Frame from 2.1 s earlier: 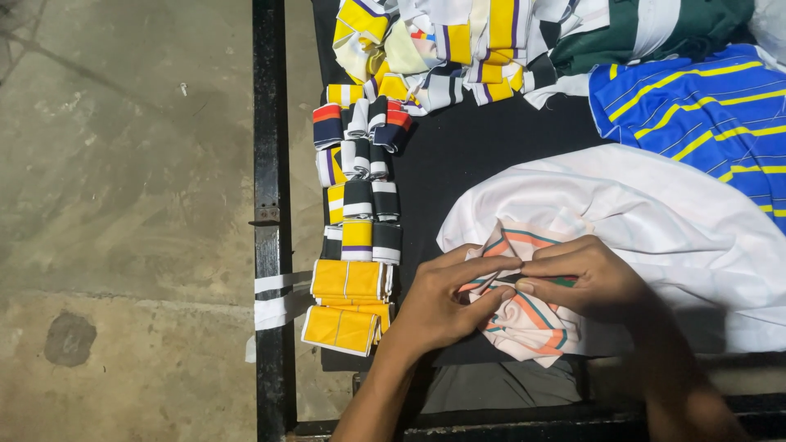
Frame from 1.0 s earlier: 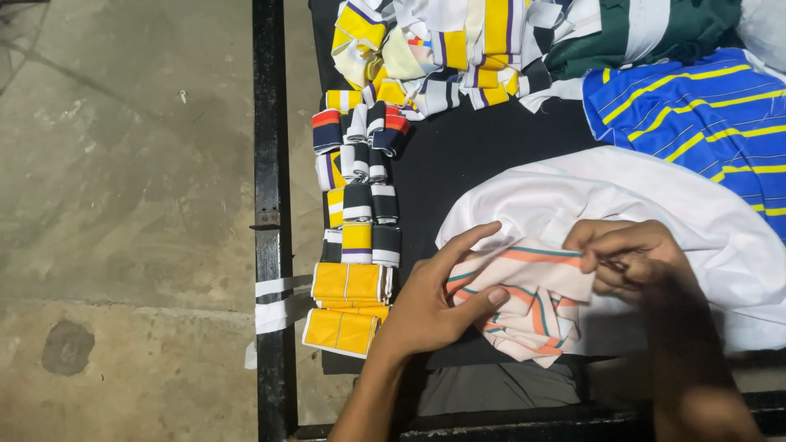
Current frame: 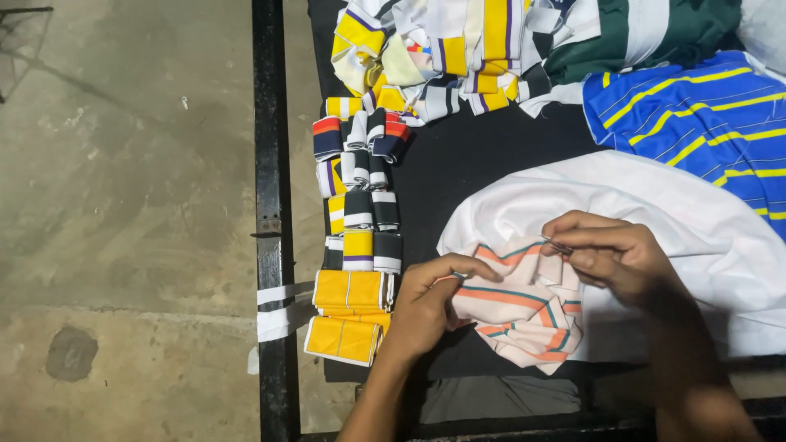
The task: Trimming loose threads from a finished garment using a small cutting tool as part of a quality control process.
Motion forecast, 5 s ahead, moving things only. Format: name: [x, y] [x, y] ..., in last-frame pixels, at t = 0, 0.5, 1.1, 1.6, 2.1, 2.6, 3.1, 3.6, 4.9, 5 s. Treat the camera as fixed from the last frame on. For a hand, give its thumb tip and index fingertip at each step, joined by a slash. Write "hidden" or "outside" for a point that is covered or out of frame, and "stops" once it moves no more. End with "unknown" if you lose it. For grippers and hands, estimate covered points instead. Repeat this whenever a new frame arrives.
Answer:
small thread snips: [572, 250] [565, 252] [563, 249] [547, 276] [545, 279] [542, 275] [542, 277] stops
left hand: [452, 284]/[492, 284] [482, 275]/[511, 273] [485, 279]/[513, 280] [501, 281]/[507, 253] [506, 287]/[513, 259] [502, 283]/[509, 253] [506, 284]/[511, 255] [509, 286]/[514, 255] [510, 289]/[509, 249] [513, 291]/[512, 250]
right hand: [571, 256]/[548, 241] [561, 258]/[538, 242] [557, 257]/[536, 240] [539, 286]/[523, 271] [531, 285]/[518, 275] [530, 281]/[519, 276] [520, 283]/[511, 274] [520, 282]/[517, 278] stops

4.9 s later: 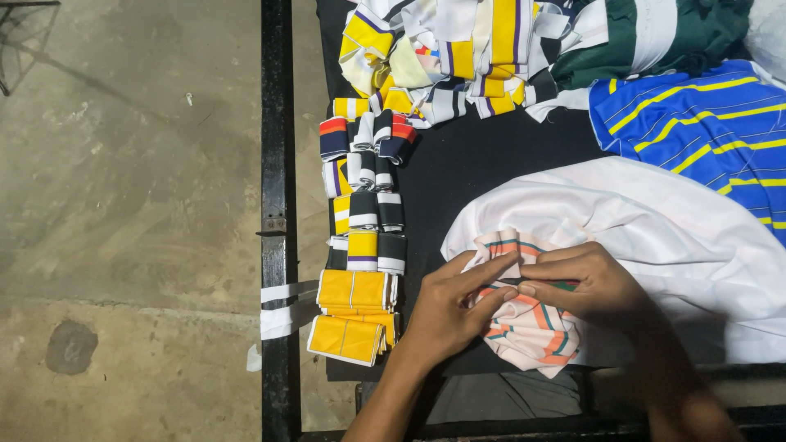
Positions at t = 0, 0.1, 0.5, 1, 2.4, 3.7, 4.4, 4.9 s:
peach striped shirt with white reverse side: [536, 314] [536, 314] [535, 315] [537, 317] [543, 282] [546, 270] [543, 274] [542, 288]
small thread snips: [542, 284] [540, 285] [539, 284] [540, 286] [588, 254] [577, 224] [574, 231] [559, 239]
left hand: [513, 293]/[513, 253] [516, 295]/[516, 254] [515, 295]/[515, 254] [513, 292]/[520, 257] [491, 271]/[469, 205] [490, 268]/[509, 250] [485, 293]/[524, 295] [501, 277]/[516, 271]
right hand: [523, 286]/[523, 290] [521, 289]/[518, 286] [519, 288]/[518, 288] [524, 286]/[502, 276] [582, 261]/[561, 244] [568, 225]/[553, 209] [558, 236]/[547, 220] [544, 243]/[534, 225]

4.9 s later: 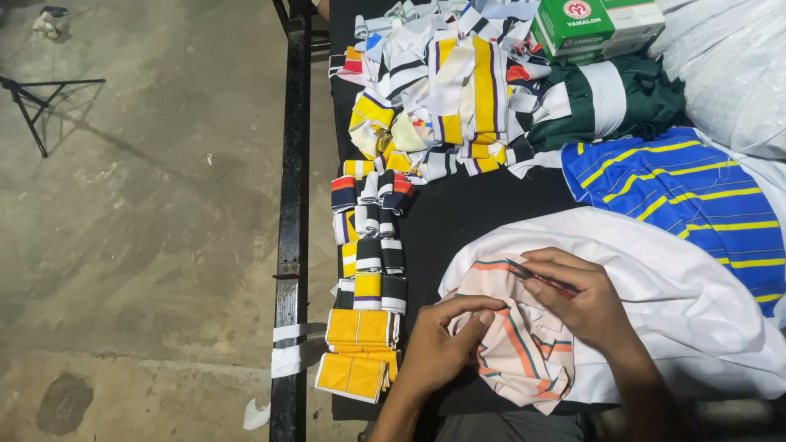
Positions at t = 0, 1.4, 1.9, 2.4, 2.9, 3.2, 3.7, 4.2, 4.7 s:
peach striped shirt with white reverse side: [528, 323] [521, 325] [521, 326] [510, 330] [522, 328] stops
small thread snips: [540, 280] [541, 302] [535, 307] [541, 321] [547, 303] [539, 298] [539, 305] [530, 308] [525, 305]
left hand: [490, 313]/[503, 308] [483, 308]/[481, 284] [489, 312]/[486, 288] [484, 306]/[467, 295] [478, 304]/[488, 291] [494, 314]/[499, 308] [496, 312]/[487, 288] [482, 305]/[476, 286] [492, 310]/[483, 284]
right hand: [528, 283]/[519, 268] [534, 311]/[519, 298] [522, 304]/[506, 306] [520, 334]/[503, 327] [543, 309]/[519, 304] [532, 301]/[511, 292] [536, 311]/[513, 304] [517, 312]/[500, 305] [514, 310]/[498, 306]

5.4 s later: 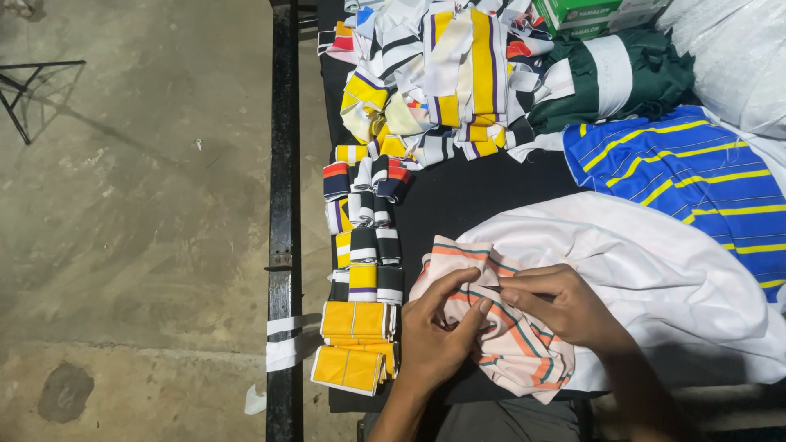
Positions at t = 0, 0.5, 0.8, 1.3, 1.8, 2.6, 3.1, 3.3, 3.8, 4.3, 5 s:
right hand: [504, 294]/[497, 300] [505, 296]/[494, 291] [507, 297]/[492, 283] [502, 295]/[495, 298] [502, 297]/[493, 292] [502, 294]/[486, 284] [503, 294]/[495, 299] [501, 294]/[492, 292] [505, 297]/[491, 286] stops

